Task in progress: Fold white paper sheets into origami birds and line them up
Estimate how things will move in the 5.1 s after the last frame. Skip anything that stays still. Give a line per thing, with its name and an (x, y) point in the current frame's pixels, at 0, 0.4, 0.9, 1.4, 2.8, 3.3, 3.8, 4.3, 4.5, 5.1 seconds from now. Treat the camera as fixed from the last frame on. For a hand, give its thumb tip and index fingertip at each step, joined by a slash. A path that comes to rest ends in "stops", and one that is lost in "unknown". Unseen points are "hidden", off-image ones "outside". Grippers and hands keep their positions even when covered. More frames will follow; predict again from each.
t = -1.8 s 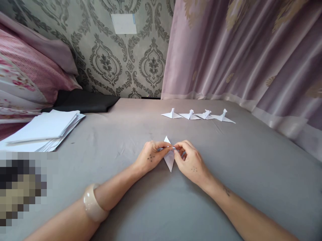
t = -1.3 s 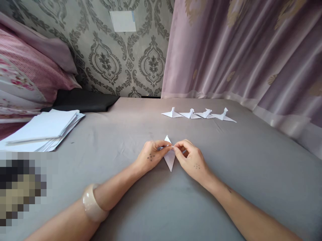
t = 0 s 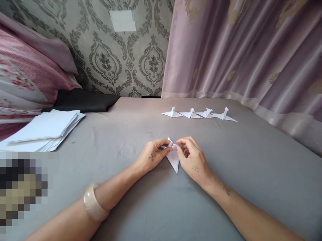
white origami bird: (173, 153) (173, 154) (165, 145) (170, 143) (167, 153) stops
left hand: (172, 148)/(173, 148) (172, 149)/(172, 152) (162, 142)/(161, 144) (164, 148)/(166, 144) (169, 148)/(170, 152) (169, 149)/(171, 150) (170, 149)/(172, 150) (170, 148)/(175, 149) (169, 148)/(174, 150) (171, 154)/(170, 147)
right hand: (179, 148)/(176, 146) (177, 149)/(177, 150) (174, 152)/(172, 150) (172, 150)/(171, 150) (169, 143)/(172, 152) (171, 145)/(170, 148) (171, 148)/(174, 151) (172, 148)/(173, 149) (173, 149)/(173, 149) (180, 146)/(180, 150)

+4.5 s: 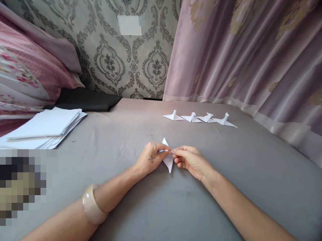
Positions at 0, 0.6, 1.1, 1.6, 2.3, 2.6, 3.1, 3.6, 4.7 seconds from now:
white origami bird: (168, 156) (168, 155) (164, 145) (163, 145) (161, 145) (162, 145) (165, 145) stops
left hand: (170, 151)/(175, 153) (171, 157)/(170, 150) (162, 147)/(157, 141) (154, 146)/(159, 148) (147, 141)/(149, 142) (148, 143)/(150, 144) (150, 141)/(152, 144) (155, 140)/(155, 144) (154, 139)/(155, 143)
right hand: (173, 152)/(174, 153) (181, 150)/(180, 153) (182, 151)/(177, 149) (169, 163)/(166, 153) (180, 153)/(174, 149) (177, 151)/(173, 150) (183, 147)/(179, 149) (182, 145)/(181, 152) (172, 148)/(172, 151)

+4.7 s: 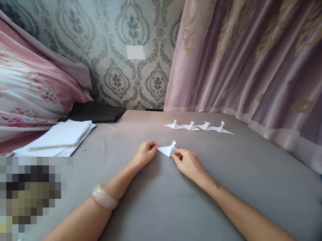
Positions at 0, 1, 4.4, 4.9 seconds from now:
white origami bird: (170, 150) (158, 124) (161, 124) (161, 124)
left hand: (158, 146)/(159, 149) (142, 134)/(144, 135) unknown
right hand: (174, 154)/(175, 157) (157, 127)/(160, 125) (174, 157)/(170, 154) (174, 157)/(170, 154)

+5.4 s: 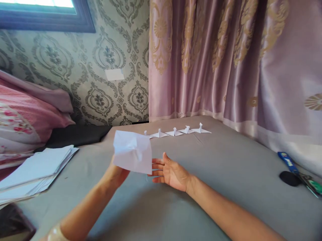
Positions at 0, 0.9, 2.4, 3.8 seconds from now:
square white paper sheet: (133, 152) (149, 166) (156, 166) (157, 168)
left hand: (134, 149)/(136, 146) (147, 159)/(146, 164) (144, 165)/(142, 159) (149, 171)/(143, 157)
right hand: (161, 154)/(151, 163) (160, 161)/(162, 168) (167, 163)/(166, 157) (163, 162)/(166, 150)

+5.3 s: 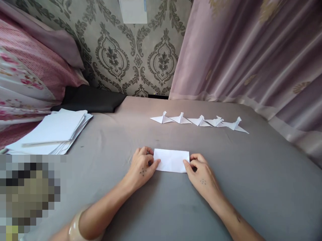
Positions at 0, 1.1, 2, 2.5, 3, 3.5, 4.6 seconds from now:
left hand: (159, 159)/(153, 170) (159, 159)/(156, 163) (161, 154)/(155, 164) (160, 154)/(154, 164) (159, 154)/(154, 163) (158, 154)/(153, 163) (160, 164)/(165, 159)
right hand: (185, 160)/(189, 172) (188, 161)/(190, 167) (185, 158)/(189, 172) (185, 161)/(189, 171) (185, 159)/(190, 171) (185, 159)/(190, 170) (173, 187)/(173, 171)

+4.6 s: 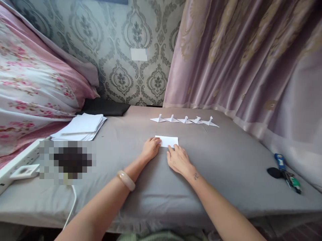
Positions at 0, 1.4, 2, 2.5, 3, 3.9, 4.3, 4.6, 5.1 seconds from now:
square white paper sheet: (168, 142) (166, 142) (167, 141) (162, 135) (163, 141) stops
left hand: (159, 144)/(162, 142) (160, 146)/(159, 143) (152, 142)/(157, 139) (160, 134)/(159, 135) (156, 137)/(150, 133) (153, 139)/(152, 148) (151, 142)/(150, 148) stops
right hand: (168, 152)/(168, 146) (185, 152)/(179, 152) (176, 136)/(176, 139) (163, 146)/(160, 144) unknown

